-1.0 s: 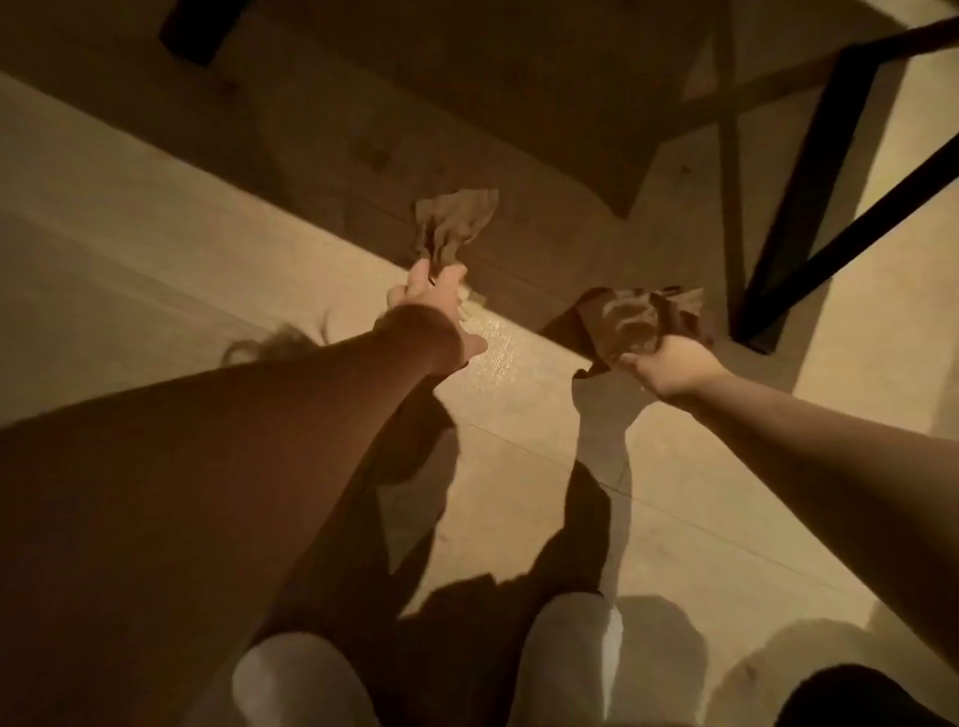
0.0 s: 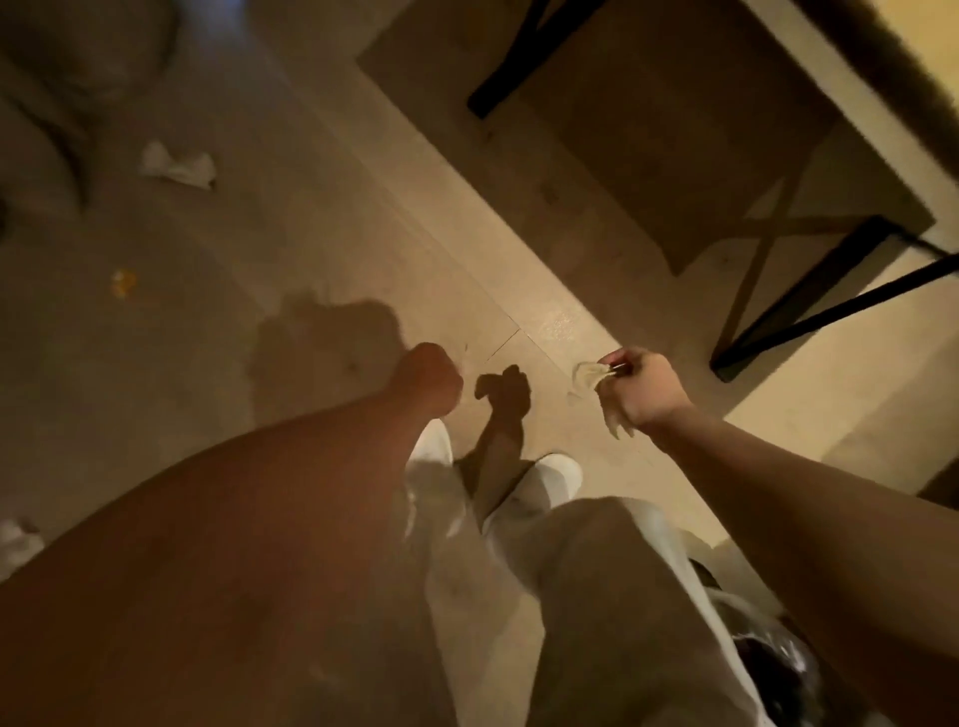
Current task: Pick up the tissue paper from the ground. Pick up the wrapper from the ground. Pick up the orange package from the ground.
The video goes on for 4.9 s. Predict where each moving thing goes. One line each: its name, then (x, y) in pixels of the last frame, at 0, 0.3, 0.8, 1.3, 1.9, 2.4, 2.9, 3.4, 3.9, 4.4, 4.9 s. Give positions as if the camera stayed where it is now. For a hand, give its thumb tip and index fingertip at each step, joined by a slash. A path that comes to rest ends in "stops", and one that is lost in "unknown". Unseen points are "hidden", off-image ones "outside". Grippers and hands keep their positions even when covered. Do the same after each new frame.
crumpled beige tissue: (429, 330) (285, 402) outside outside (103, 272) (147, 279) (138, 269) outside outside outside outside
crumpled beige tissue: (602, 390) (462, 382) outside outside (147, 165) (195, 197) (85, 173) outside outside outside outside
twisted pale tissue: (178, 166) (178, 166) (178, 166) (178, 166) (178, 166) (165, 167) (40, 158) outside outside outside outside
left hand: (447, 373)/(446, 376) (273, 399)/(288, 401) outside outside (71, 261)/(70, 280) (124, 270)/(118, 284) (106, 270)/(121, 274) outside outside outside outside
right hand: (613, 387)/(599, 380) (490, 371)/(468, 359) outside outside (141, 165)/(157, 167) (195, 189)/(195, 188) unknown

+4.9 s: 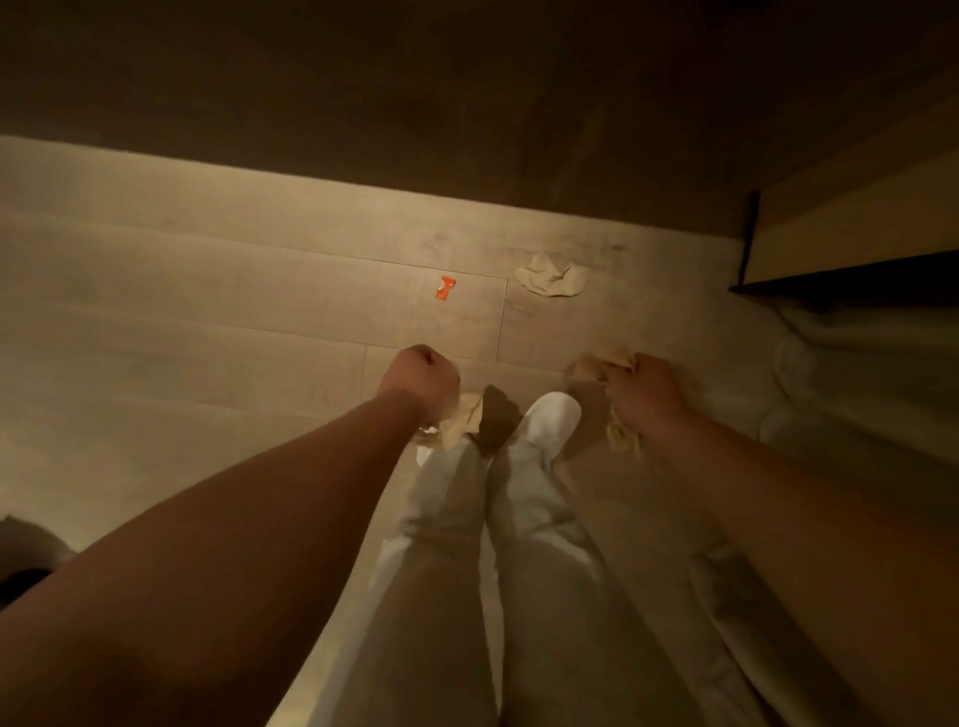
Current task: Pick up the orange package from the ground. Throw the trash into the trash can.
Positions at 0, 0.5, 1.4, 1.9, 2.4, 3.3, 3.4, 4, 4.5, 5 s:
crumpled beige tissue: (462, 420) (452, 334) (457, 329) (459, 326) (429, 427) outside outside outside outside outside
crumpled beige tissue: (622, 432) (568, 325) (530, 310) (527, 312) (554, 380) outside outside outside outside outside
twisted pale tissue: (602, 364) (554, 283) (530, 289) (526, 292) (526, 323) outside outside outside outside outside
crumpled pale tissue: (551, 276) (551, 276) (525, 273) (522, 276) (513, 322) outside outside outside outside outside
small red-orange package: (445, 286) (445, 286) (445, 286) (455, 289) (412, 382) outside outside outside outside outside
left hand: (445, 375)/(449, 381) (456, 298)/(431, 293) (454, 284)/(432, 279) (457, 295)/(455, 304) (412, 372)/(422, 391) outside outside outside outside outside
right hand: (607, 364)/(603, 386) (535, 292)/(568, 270) (523, 293)/(532, 296) (519, 293)/(528, 300) (519, 334)/(525, 329) outside outside outside outside outside

